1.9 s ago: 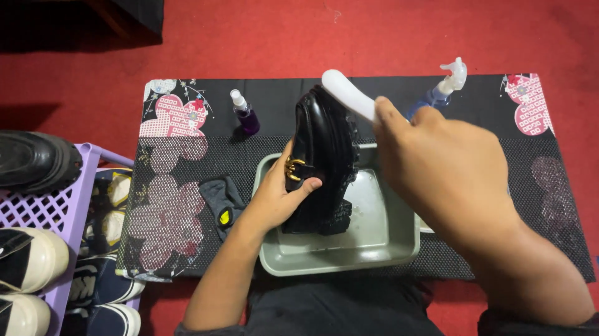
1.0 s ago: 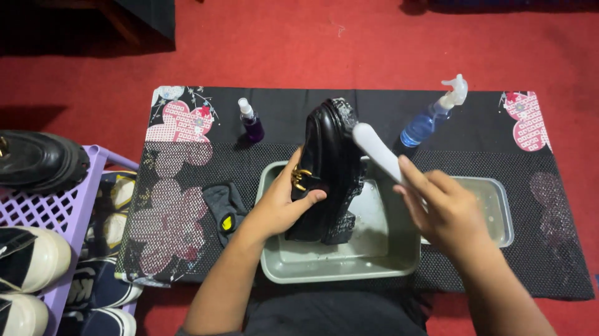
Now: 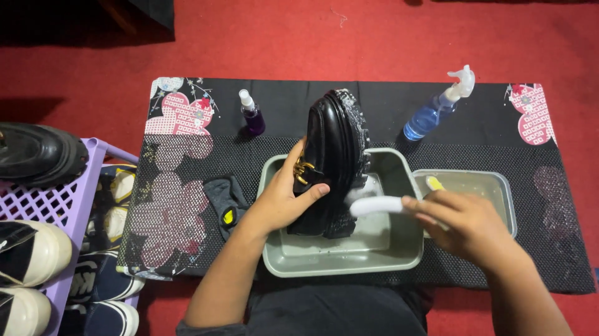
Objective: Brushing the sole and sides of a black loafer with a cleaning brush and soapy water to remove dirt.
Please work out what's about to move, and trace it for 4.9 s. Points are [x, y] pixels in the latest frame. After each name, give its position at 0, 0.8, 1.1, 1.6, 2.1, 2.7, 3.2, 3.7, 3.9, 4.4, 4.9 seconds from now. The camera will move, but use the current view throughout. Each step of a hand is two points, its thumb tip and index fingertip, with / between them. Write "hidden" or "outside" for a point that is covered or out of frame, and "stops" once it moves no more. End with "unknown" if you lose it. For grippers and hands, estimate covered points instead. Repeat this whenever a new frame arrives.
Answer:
white cleaning brush: [387, 204] [392, 199] [378, 222] [377, 223] [379, 222] [382, 208] [373, 231] [372, 233] [387, 201] [377, 233] [384, 225]
right hand: [419, 217]/[405, 203] [424, 212]/[416, 200] [411, 230]/[395, 219] [409, 233]/[395, 220] [411, 231]/[396, 217] [413, 218]/[401, 205] [407, 238]/[391, 227] [405, 241]/[388, 227] [420, 208]/[408, 197] [411, 239]/[391, 226] [421, 234]/[400, 218]

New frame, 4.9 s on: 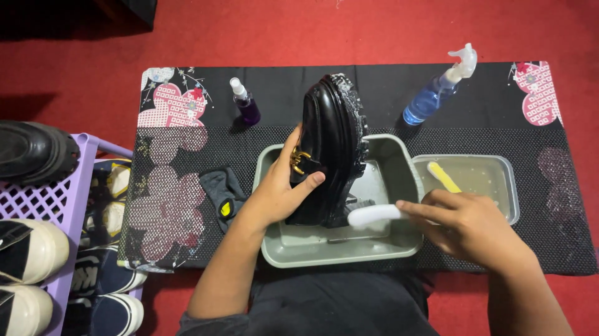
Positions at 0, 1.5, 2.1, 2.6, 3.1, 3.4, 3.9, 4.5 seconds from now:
white cleaning brush: [384, 213] [377, 221] [377, 209] [397, 183] [395, 155] [387, 123] [366, 97] [365, 87]
right hand: [421, 221]/[399, 205] [414, 232]/[395, 213] [413, 214]/[395, 201] [425, 195]/[419, 179] [427, 166]/[426, 158] [426, 136]/[422, 132] [421, 125]/[411, 131] [390, 114]/[399, 105]

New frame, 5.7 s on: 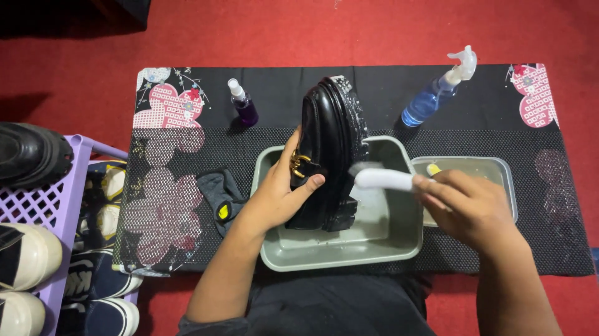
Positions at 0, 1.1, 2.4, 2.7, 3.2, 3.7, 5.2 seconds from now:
black loafer with gold buckle: [329, 154] [330, 154] [329, 155] [332, 157] [334, 178] [331, 185] [334, 187]
white cleaning brush: [395, 180] [392, 193] [380, 229] [408, 214] [429, 223] [423, 217] [396, 239]
left hand: [323, 174]/[302, 122] [322, 177]/[301, 124] [325, 185]/[299, 124] [332, 193]/[300, 127] [332, 192]/[308, 129] [322, 195]/[310, 138] [321, 207]/[308, 138]
right hand: [420, 190]/[417, 181] [418, 207]/[417, 195] [412, 240]/[398, 225] [429, 233]/[428, 211] [441, 240]/[448, 218] [441, 236]/[447, 217] [442, 256]/[426, 233]

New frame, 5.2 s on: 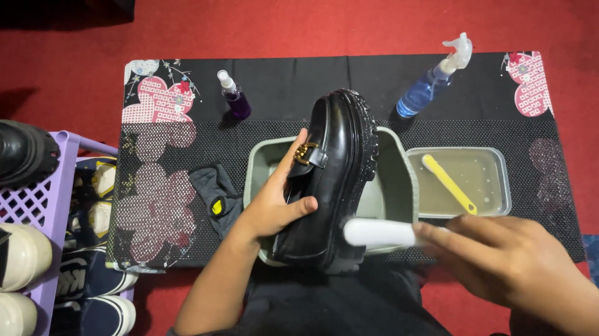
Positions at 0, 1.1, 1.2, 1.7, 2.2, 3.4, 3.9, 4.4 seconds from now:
black loafer with gold buckle: [329, 181] [338, 181] [340, 181] [327, 180] [327, 181] [331, 165] stops
white cleaning brush: [391, 233] [400, 234] [402, 228] [400, 237] [404, 237] [399, 246] [394, 226] [392, 218]
left hand: [316, 202]/[303, 131] [315, 185]/[313, 139] [316, 190]/[297, 138] [282, 238]/[281, 232] [308, 296]/[283, 244] [316, 249]/[310, 231] [309, 241]/[301, 234] [303, 235]/[297, 233]
right hand: [437, 249]/[422, 227] [450, 255]/[432, 228] [449, 246]/[431, 218] [444, 252]/[423, 229] [445, 254]/[426, 230] [429, 259]/[416, 238] [432, 242]/[419, 221] [439, 235]/[423, 212]

